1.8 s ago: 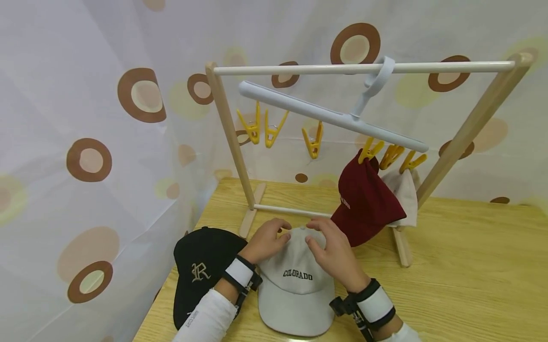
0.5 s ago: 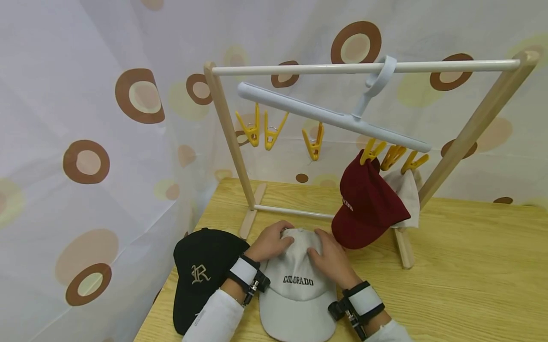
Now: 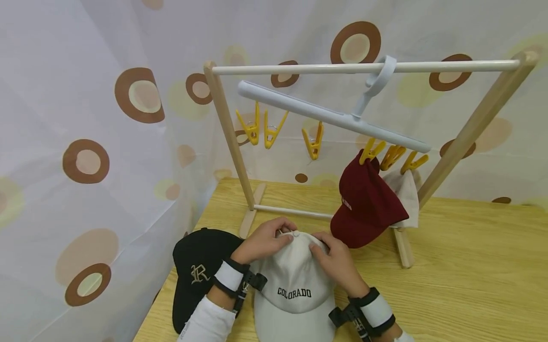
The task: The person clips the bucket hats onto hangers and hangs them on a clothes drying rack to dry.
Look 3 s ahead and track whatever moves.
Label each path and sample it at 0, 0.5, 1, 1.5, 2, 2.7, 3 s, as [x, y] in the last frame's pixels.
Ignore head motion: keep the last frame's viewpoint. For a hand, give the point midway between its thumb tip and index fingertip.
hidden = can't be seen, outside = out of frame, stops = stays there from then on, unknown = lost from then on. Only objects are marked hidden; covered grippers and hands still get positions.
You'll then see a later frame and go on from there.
left hand: [301, 230] [303, 236] [306, 241] [305, 243] [305, 244] [300, 245] [297, 245]
right hand: [314, 238] [316, 242] [315, 235] [321, 202] [324, 165] [315, 138] [309, 135]

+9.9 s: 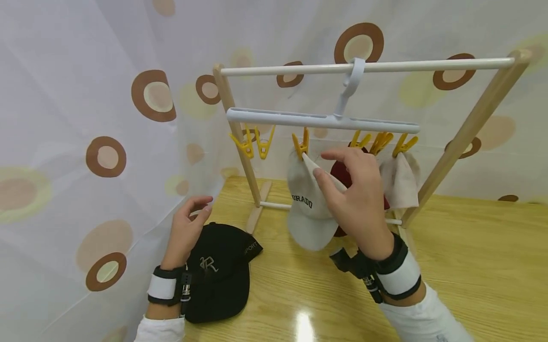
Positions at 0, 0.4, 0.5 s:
left hand: [221, 201] [211, 211] [209, 212]
right hand: [323, 164] [290, 191] [278, 200]

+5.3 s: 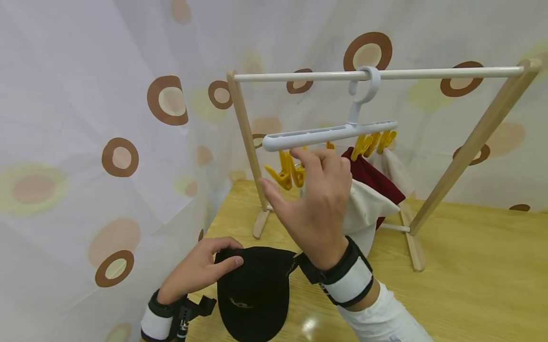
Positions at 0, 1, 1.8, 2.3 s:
black cap with R logo: [253, 291] [252, 292] [281, 240] [287, 241]
white hanger with yellow clips: [342, 133] [343, 130] [353, 128] [352, 128]
left hand: [253, 252] [253, 252] [275, 212] [282, 208]
right hand: [284, 165] [277, 165] [286, 177] [291, 180]

